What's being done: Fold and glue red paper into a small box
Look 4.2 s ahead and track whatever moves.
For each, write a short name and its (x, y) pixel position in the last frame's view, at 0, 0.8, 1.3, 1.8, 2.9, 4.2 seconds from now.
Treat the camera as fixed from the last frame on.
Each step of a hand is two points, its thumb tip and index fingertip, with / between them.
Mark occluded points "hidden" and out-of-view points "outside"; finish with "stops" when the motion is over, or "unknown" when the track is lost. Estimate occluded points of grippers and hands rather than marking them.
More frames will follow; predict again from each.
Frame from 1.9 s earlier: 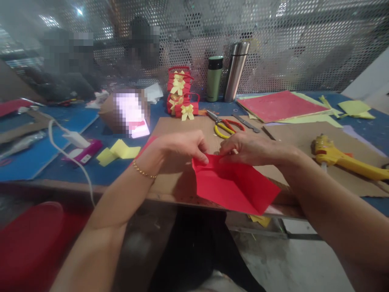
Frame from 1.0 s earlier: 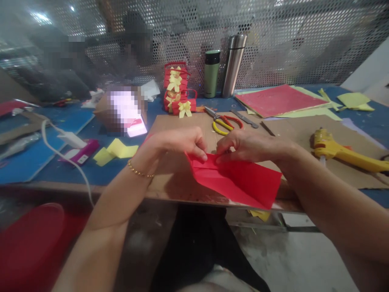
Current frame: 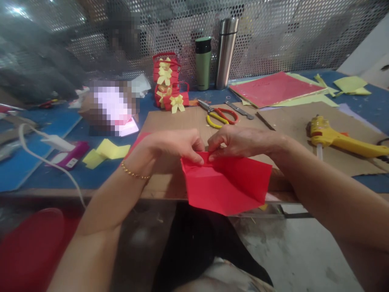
left hand: (203, 166)/(193, 167) (206, 162)/(188, 160) (203, 162)/(187, 157) (204, 163)/(190, 161) (200, 162)/(185, 161) (203, 163)/(189, 164)

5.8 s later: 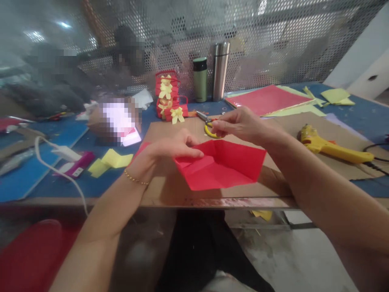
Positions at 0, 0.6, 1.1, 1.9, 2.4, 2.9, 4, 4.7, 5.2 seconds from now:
creased red paper sheet: (219, 165) (219, 193) (222, 154) (209, 130) (197, 133) (207, 131) (206, 137) stops
left hand: (204, 160)/(191, 162) (203, 174)/(192, 172) (208, 153)/(198, 161) (187, 125)/(184, 136) (183, 119)/(189, 120) (190, 119)/(196, 114) (182, 124)/(194, 118) (181, 126)/(197, 119) (185, 122)/(196, 123)
right hand: (207, 127)/(213, 139) (220, 166)/(222, 171) (210, 125)/(226, 139) (225, 101)/(227, 110) (205, 125)/(202, 111) (222, 109)/(213, 115) (222, 116)/(214, 123) (221, 116)/(212, 123) (222, 119)/(214, 126)

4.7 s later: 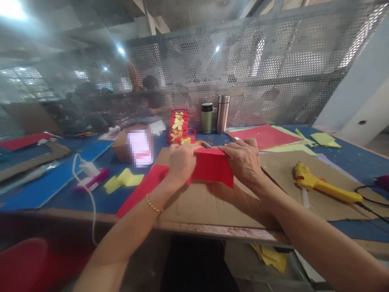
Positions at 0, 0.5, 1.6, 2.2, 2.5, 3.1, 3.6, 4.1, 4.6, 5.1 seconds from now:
creased red paper sheet: (212, 165) (213, 167) (218, 190) (216, 189) (212, 175) (218, 170) (222, 188) (220, 203) (214, 188) (208, 172)
left hand: (192, 153)/(205, 149) (195, 151)/(205, 152) (211, 159)/(213, 167) (200, 174)/(195, 181) (198, 168)/(194, 173) (207, 170)/(205, 175) (208, 177)/(205, 183) (206, 181)/(203, 188) (204, 166)/(206, 171) (200, 153)/(206, 148)

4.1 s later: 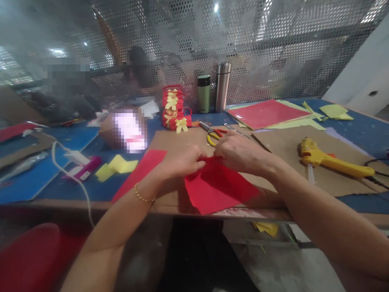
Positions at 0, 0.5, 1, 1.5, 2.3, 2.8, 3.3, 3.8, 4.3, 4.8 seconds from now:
creased red paper sheet: (218, 185) (211, 171) (205, 154) (198, 150) (197, 151) (197, 150) (201, 154) (208, 147) (210, 162) (218, 176)
left hand: (203, 164)/(200, 172) (200, 148)/(202, 153) (195, 134)/(202, 128) (197, 134)/(198, 130) (197, 135)/(197, 130) (198, 135)/(197, 131) (194, 135)/(201, 138) (189, 128)/(194, 125) (193, 141)/(193, 151) (199, 147)/(209, 146)
right hand: (221, 156)/(222, 165) (218, 146)/(220, 154) (220, 142)/(218, 144) (217, 144)/(214, 150) (215, 146)/(212, 153) (215, 146)/(212, 153) (209, 139)/(204, 139) (227, 125)/(223, 132) (214, 137)/(214, 129) (215, 145)/(218, 156)

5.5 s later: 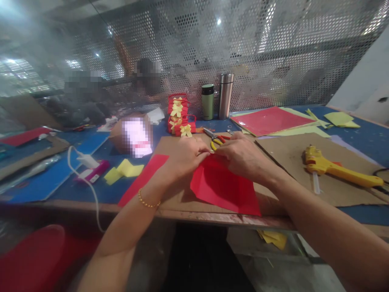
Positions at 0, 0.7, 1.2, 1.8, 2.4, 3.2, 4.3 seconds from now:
creased red paper sheet: (224, 184) (219, 167) (219, 154) (203, 136) (220, 165) (221, 172) (220, 170)
left hand: (210, 153)/(211, 158) (206, 139)/(205, 134) (226, 146)/(230, 154) (204, 130)/(208, 133) (221, 166)/(218, 173) (218, 186)/(215, 188) (218, 184)/(219, 184)
right hand: (217, 155)/(223, 165) (223, 140)/(226, 150) (228, 135)/(225, 145) (212, 142)/(216, 154) (219, 150)/(214, 158) (220, 167)/(218, 169) (220, 163)/(218, 168)

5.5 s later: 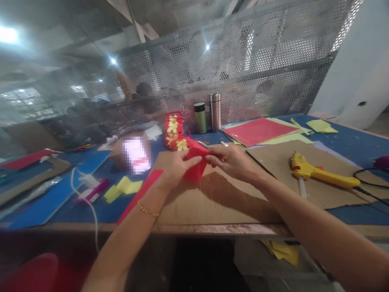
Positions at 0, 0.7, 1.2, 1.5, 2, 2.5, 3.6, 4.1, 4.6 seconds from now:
creased red paper sheet: (196, 160) (206, 167) (210, 177) (211, 175) (210, 176) (210, 176) (191, 138) (189, 141) (191, 141)
left hand: (204, 159)/(205, 157) (211, 174)/(211, 174) (209, 188)/(209, 189) (210, 186)/(211, 186) (209, 185)/(209, 186) (209, 182)/(208, 182) (198, 157)/(203, 157) (201, 160)/(201, 163) (208, 163)/(213, 153)
right hand: (206, 156)/(211, 165) (213, 152)/(203, 154) (210, 161)/(212, 166) (211, 159)/(212, 164) (209, 160)/(211, 164) (210, 160)/(209, 166) (217, 143)/(221, 151) (202, 163)/(208, 169) (211, 161)/(215, 163)

